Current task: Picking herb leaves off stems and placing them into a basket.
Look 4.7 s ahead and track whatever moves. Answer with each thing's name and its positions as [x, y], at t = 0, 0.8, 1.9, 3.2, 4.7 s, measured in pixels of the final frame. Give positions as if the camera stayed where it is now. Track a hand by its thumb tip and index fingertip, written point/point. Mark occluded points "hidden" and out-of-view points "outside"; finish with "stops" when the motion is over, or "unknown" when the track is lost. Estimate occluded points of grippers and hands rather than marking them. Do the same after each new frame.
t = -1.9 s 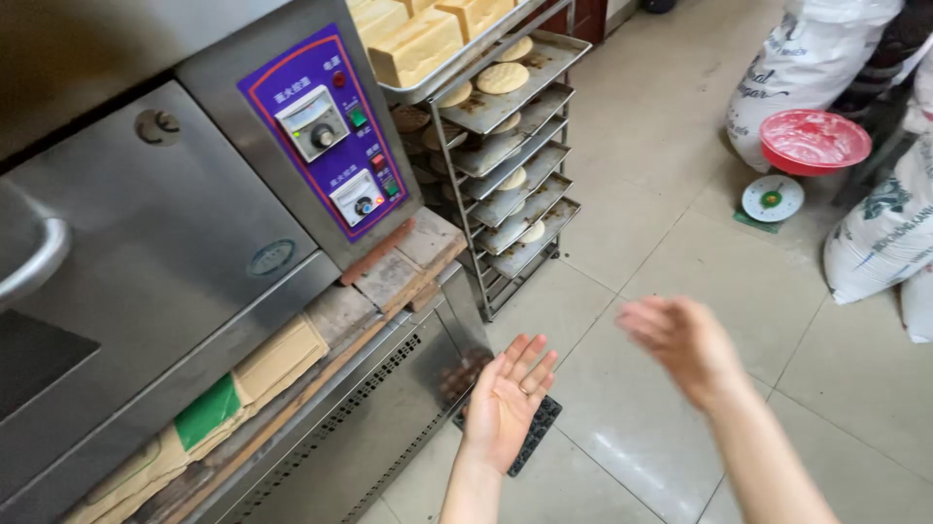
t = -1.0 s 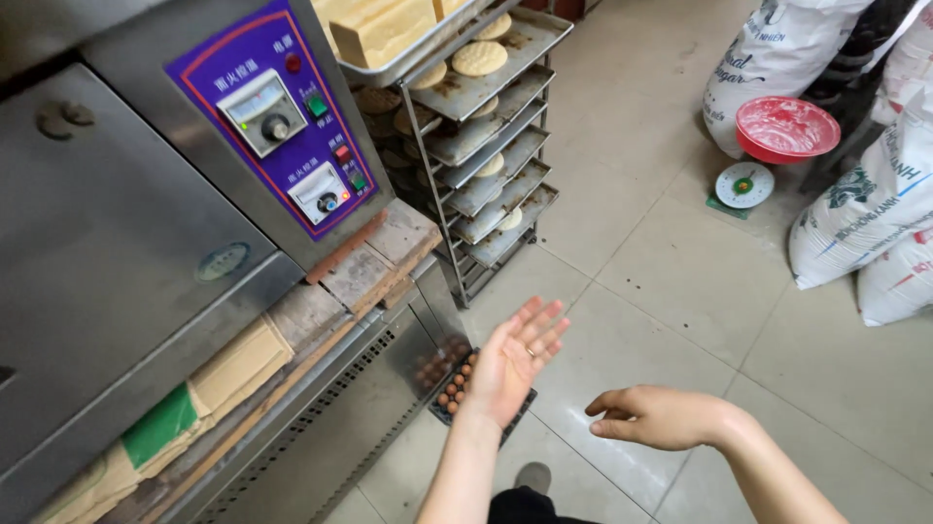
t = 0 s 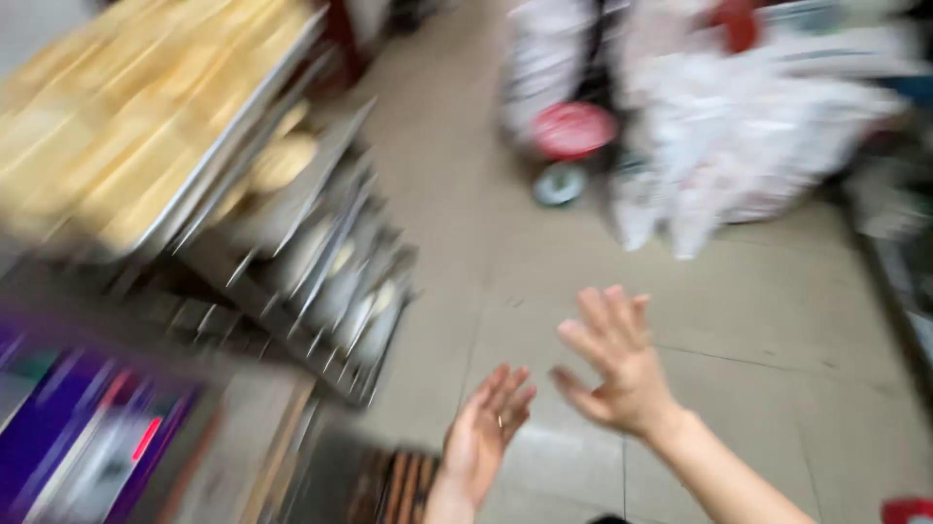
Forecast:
green herb sprig: hidden hidden hidden [911, 58] [840, 93]
left hand: [484, 390]/[507, 370] [603, 290]/[631, 297] [675, 87]/[697, 92] [794, 42]/[811, 49] [819, 96]/[822, 103]
right hand: [557, 366]/[557, 321] [850, 360]/[931, 349] [791, 137]/[803, 134] [928, 47]/[921, 52] [843, 87]/[840, 88]

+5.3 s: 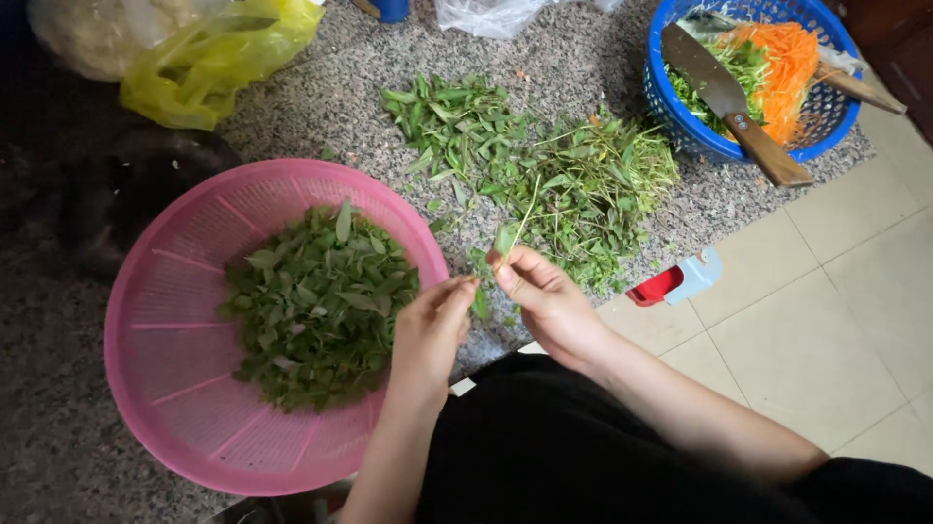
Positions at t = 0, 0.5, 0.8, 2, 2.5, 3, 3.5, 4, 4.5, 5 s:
green herb sprig: [504, 245] [620, 173] hidden hidden hidden hidden hidden hidden hidden hidden
green herb sprig: hidden hidden [611, 183] [567, 142] [562, 155] [550, 157] [544, 164] [558, 176] [553, 162] [544, 162]
left hand: [470, 290]/[476, 286] [451, 218]/[451, 207] [464, 204]/[450, 177] [545, 143]/[563, 134] [551, 152]/[551, 151] [528, 139]/[536, 124] [524, 147]/[530, 144] [500, 164]/[507, 158] [530, 148]/[548, 138] [510, 133]/[525, 126]
right hand: [496, 266]/[490, 267] [626, 161]/[629, 176] [627, 174]/[616, 173] [571, 168]/[561, 167] [563, 174]/[559, 169] [560, 187]/[556, 182] [560, 195]/[552, 193] stops

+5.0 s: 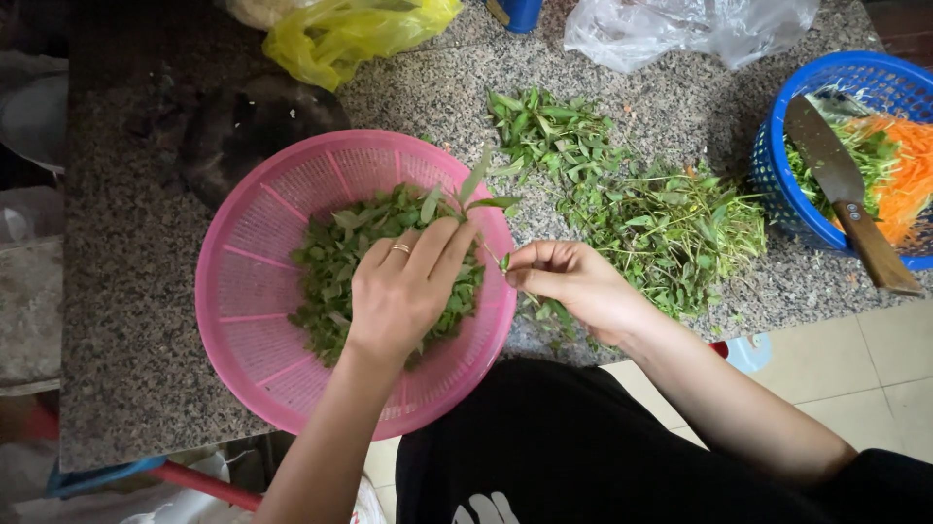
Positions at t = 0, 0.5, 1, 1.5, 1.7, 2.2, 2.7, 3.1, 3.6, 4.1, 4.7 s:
green herb sprig: [493, 250] [501, 258] [508, 253] [513, 264] [512, 279] [599, 249] hidden hidden hidden hidden hidden
left hand: [451, 235]/[474, 221] [429, 216]/[434, 216] [488, 263]/[517, 249] [458, 268]/[477, 257] [455, 262]/[462, 253] [395, 262]/[394, 242] [410, 315]/[398, 278] [405, 334]/[395, 302] [426, 326]/[417, 293] [431, 335]/[421, 301] [427, 345]/[419, 306]
right hand: [513, 282]/[501, 266] [513, 282]/[505, 272] [511, 281]/[505, 273] [534, 278]/[529, 264] [525, 299]/[519, 283] [619, 261]/[613, 251] [617, 228]/[610, 224] [568, 209]/[562, 197] [575, 189]/[571, 193] [575, 186]/[569, 179] [578, 125]/[577, 124]

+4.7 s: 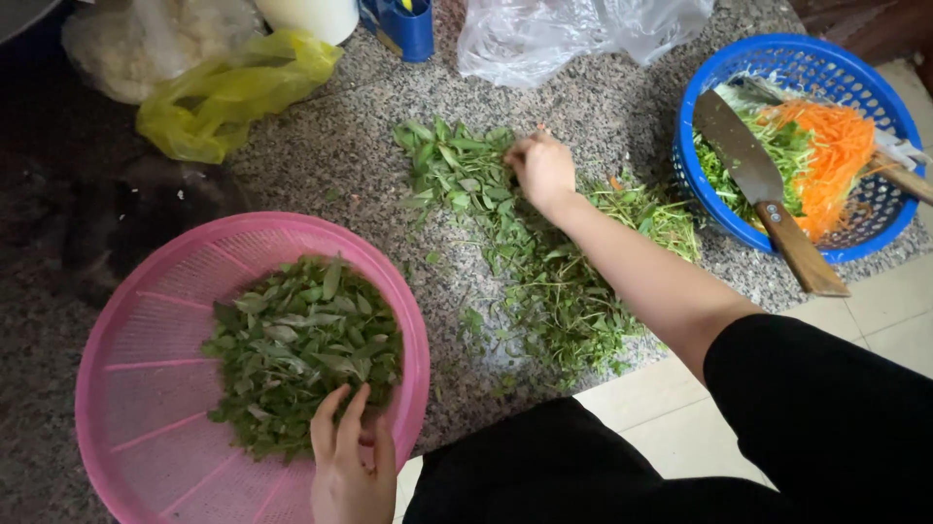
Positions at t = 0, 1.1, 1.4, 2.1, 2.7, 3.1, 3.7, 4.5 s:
green herb sprig: [503, 169] [476, 212] [459, 262] [451, 316] [485, 316] [482, 313] [479, 285] [499, 270]
left hand: [382, 433]/[367, 393] [410, 403]/[397, 371] [424, 370]/[415, 343] [371, 340]/[381, 334] [423, 351]/[441, 330] [410, 340]/[416, 341] [402, 333]/[395, 323] [363, 336]/[369, 327]
right hand: [513, 159]/[513, 158] [521, 209]/[516, 213] [532, 255]/[530, 260] [536, 270]/[534, 283] [571, 240]/[565, 245] [559, 254]/[558, 263] [555, 241]/[555, 249] [560, 237]/[559, 245]

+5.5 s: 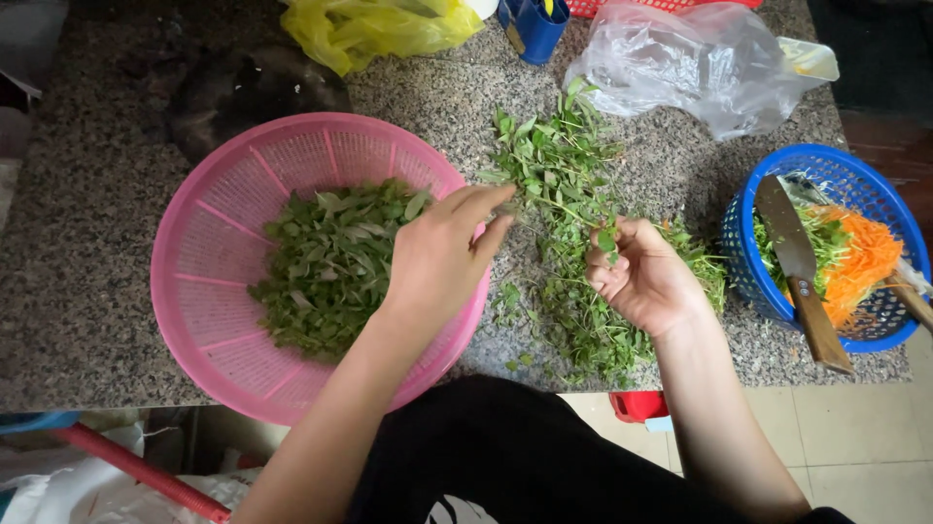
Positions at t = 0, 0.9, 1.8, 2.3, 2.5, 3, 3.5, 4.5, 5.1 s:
green herb sprig: hidden hidden hidden hidden hidden [511, 142] [529, 154] [484, 229] [470, 225]
left hand: [505, 219]/[513, 192] [481, 210]/[482, 206] [369, 305]/[363, 282] [392, 315]/[388, 295] [348, 338]/[347, 317] [405, 288]/[403, 271] [487, 251]/[491, 241] [468, 218]/[470, 215] [380, 223]/[386, 215]
right hand: [619, 221]/[614, 230] [630, 209]/[620, 217] [734, 290]/[743, 278] [597, 168]/[586, 155] [588, 126]/[579, 107] [530, 148]/[528, 143] [564, 189]/[554, 177] [505, 245]/[491, 258] [504, 229]/[486, 239]

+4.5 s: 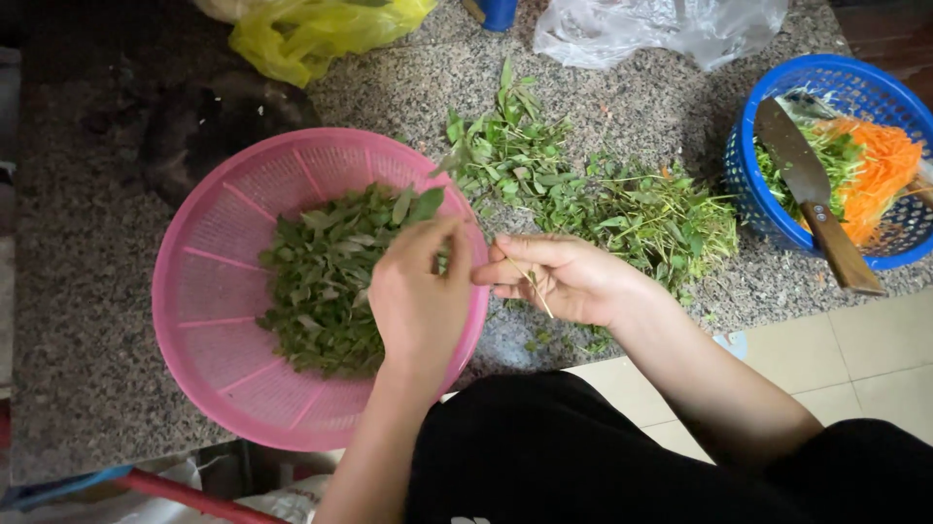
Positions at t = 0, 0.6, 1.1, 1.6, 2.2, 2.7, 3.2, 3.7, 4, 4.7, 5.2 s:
green herb sprig: [481, 233] [467, 229] [471, 254] [477, 264] [484, 263] [476, 251] [500, 258] [507, 268] [576, 234] hidden hidden
green herb sprig: hidden hidden hidden hidden hidden hidden hidden hidden hidden [528, 166] [516, 141]
left hand: [461, 229]/[463, 223] [372, 252]/[377, 242] [427, 247]/[446, 220] [436, 272]/[442, 272] [407, 249]/[409, 249] [456, 273]/[428, 222] [450, 286]/[459, 275] [433, 264]/[442, 257] [397, 276]/[396, 263] [397, 299]/[386, 280] [396, 317]/[376, 285]
right hand: [507, 243]/[494, 260] [503, 227]/[487, 241] [490, 262]/[485, 270] [498, 270]/[492, 278] [501, 265]/[499, 274] [510, 257]/[506, 269] [540, 254]/[537, 259] [531, 276]/[528, 283] [594, 247]/[589, 249] [568, 176]/[566, 181] [565, 143]/[562, 152]

